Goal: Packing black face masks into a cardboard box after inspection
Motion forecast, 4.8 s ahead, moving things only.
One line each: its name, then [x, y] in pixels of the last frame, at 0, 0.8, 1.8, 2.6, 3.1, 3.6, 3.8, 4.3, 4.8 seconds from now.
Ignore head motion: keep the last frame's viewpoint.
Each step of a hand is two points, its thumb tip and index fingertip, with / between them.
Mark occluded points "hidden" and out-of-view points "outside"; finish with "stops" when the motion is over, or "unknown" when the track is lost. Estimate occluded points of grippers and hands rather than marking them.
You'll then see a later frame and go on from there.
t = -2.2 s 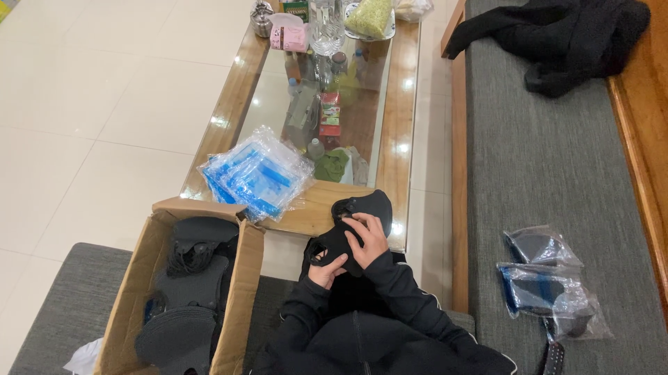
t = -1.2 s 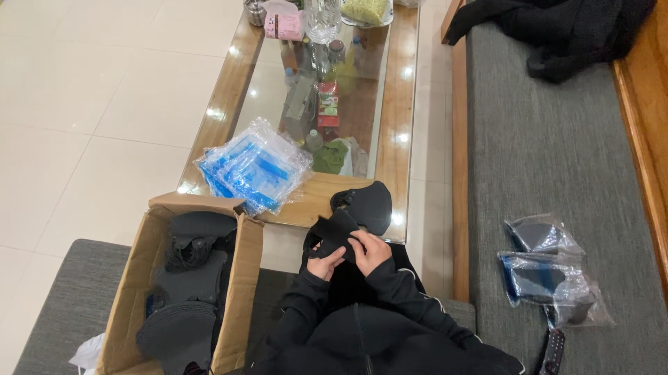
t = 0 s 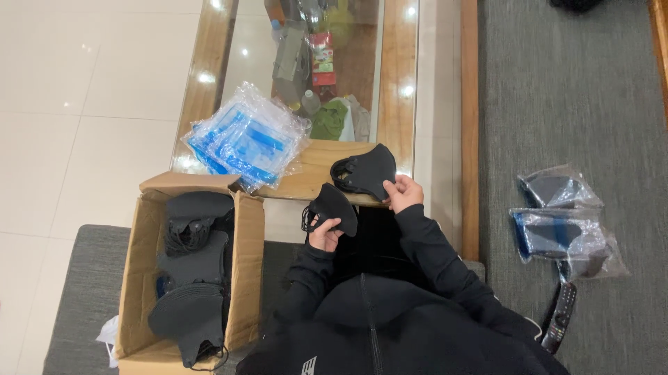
left hand: [341, 218]/[332, 204] [342, 215]/[334, 204] [340, 212]/[333, 203] [340, 211]/[333, 201] [343, 214]/[339, 207] [353, 217]/[346, 214] [354, 218]/[346, 216] [350, 216]/[344, 213] [349, 215]/[343, 207]
right hand: [386, 183]/[388, 180] [383, 184]/[387, 170] [383, 184]/[387, 170] [385, 181]/[388, 169] [350, 208]/[346, 185] [348, 203]/[342, 185] [347, 201]/[340, 186] [340, 208]/[342, 204] [350, 213]/[349, 207]

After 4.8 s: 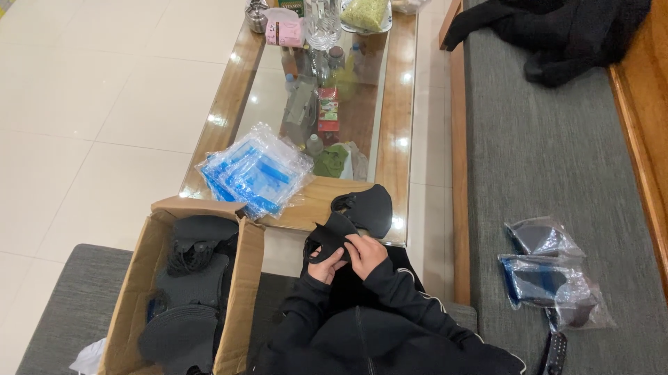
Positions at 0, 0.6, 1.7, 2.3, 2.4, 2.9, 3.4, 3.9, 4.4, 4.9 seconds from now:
black face mask: [331, 236] [333, 244] [370, 205] stops
left hand: [345, 247]/[340, 239] [343, 249]/[332, 239] [335, 245]/[319, 241] [338, 245]/[321, 239] [339, 244]/[324, 239] [342, 243]/[329, 237] [342, 246]/[334, 246] [344, 245]/[340, 243] [346, 246]/[342, 244] [349, 249]/[346, 245]
right hand: [346, 244]/[345, 238] [356, 242]/[346, 238] [381, 219]/[385, 217] [369, 222]/[369, 202] [369, 222]/[370, 201] [366, 224]/[369, 202] [367, 223]/[370, 202] [369, 221]/[373, 201] [349, 243]/[350, 217] [349, 234]/[346, 213]

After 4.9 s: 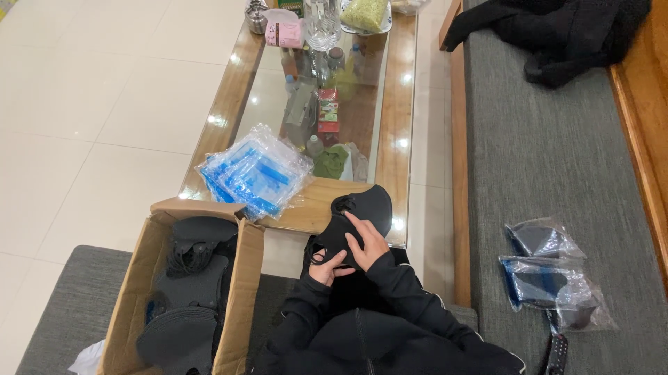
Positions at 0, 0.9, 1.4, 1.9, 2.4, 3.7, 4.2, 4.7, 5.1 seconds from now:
black face mask: [335, 237] [331, 245] [330, 240] [335, 237] [334, 237] [351, 207] [369, 206] stops
left hand: [348, 250]/[345, 246] [350, 252]/[348, 246] [345, 244]/[341, 242] [348, 248]/[344, 242] [348, 248]/[342, 243] [342, 252]/[333, 243] [340, 252]/[332, 241] [344, 250]/[337, 240] [344, 249]/[337, 239]
right hand: [348, 235]/[345, 213] [339, 229]/[342, 228] [344, 246]/[341, 237] [351, 245]/[350, 240] [354, 247]/[344, 242] [366, 223]/[370, 219] [383, 219]/[388, 214] [383, 220]/[389, 206] [380, 219]/[388, 205]

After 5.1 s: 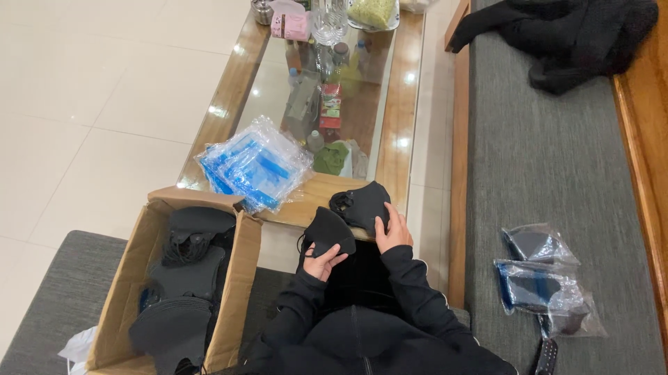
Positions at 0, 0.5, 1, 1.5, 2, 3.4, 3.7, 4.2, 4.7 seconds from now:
black face mask: hidden hidden hidden hidden [332, 231] [330, 232] [330, 232] [330, 234] [354, 211]
left hand: [340, 245]/[333, 235] [338, 244]/[334, 239] [340, 245]/[336, 240] [342, 244]/[335, 240] [344, 245]/[337, 239] [342, 245]/[336, 236] [340, 245]/[335, 238] [341, 247]/[334, 242] [329, 241]/[312, 244]
right hand: [378, 217]/[385, 203] [378, 217]/[384, 204] [377, 217]/[384, 203] [382, 215]/[388, 203] [343, 243]/[347, 224] [347, 243]/[347, 239] [347, 245]/[343, 241] [350, 241]/[348, 240] [370, 225]/[372, 223]

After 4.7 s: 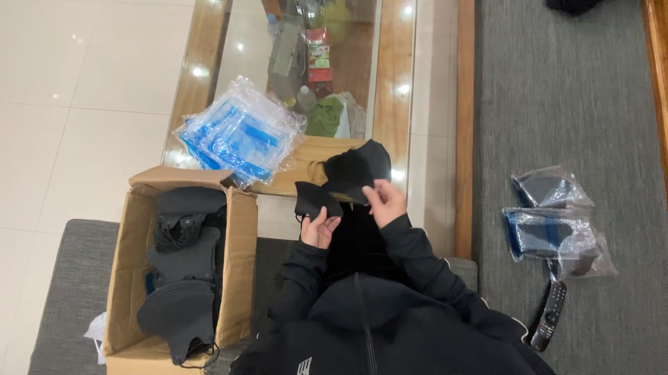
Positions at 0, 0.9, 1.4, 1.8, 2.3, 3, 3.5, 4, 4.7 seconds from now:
black face mask: [349, 174] [362, 168] stops
left hand: [326, 207]/[310, 211] [326, 206]/[311, 211] [328, 206]/[312, 211] [330, 207]/[315, 211] [332, 208]/[321, 212] [333, 211]/[332, 202] [332, 209]/[330, 207] [330, 210]/[330, 205] [339, 208]/[321, 221]
right hand: [366, 188]/[368, 185] [380, 181]/[388, 169] [379, 183]/[389, 167] [378, 182]/[381, 169] [377, 183]/[381, 169] [358, 343]/[343, 363] unknown

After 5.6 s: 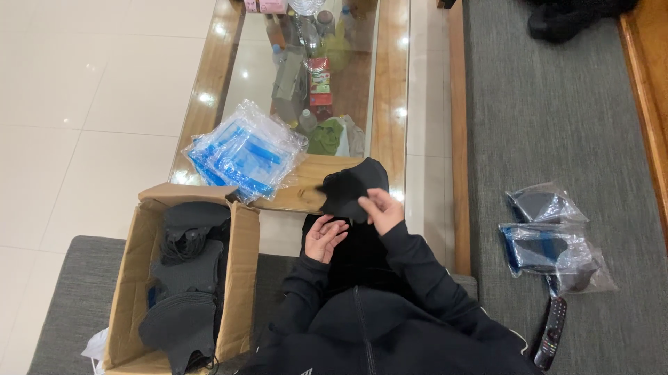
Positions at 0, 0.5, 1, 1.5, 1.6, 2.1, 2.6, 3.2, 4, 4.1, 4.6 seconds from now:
black face mask: [344, 195] [344, 194] [361, 184] [362, 186] [362, 186] hidden hidden hidden hidden hidden hidden
left hand: [338, 227]/[334, 215] [336, 226]/[333, 214] [335, 226]/[333, 213] [337, 227]/[335, 215] [337, 228]/[336, 215] [340, 207]/[340, 197] [354, 189]/[355, 167] [357, 194]/[360, 172] [360, 194]/[364, 175] [360, 193]/[364, 174] [356, 196]/[361, 176]
right hand: [361, 200]/[365, 194] [362, 197]/[366, 192] [375, 195]/[380, 191] [378, 196]/[388, 188] [377, 196]/[393, 184] [373, 193]/[390, 177] [369, 193]/[376, 177] [367, 197]/[372, 177] [370, 200]/[371, 180] stops

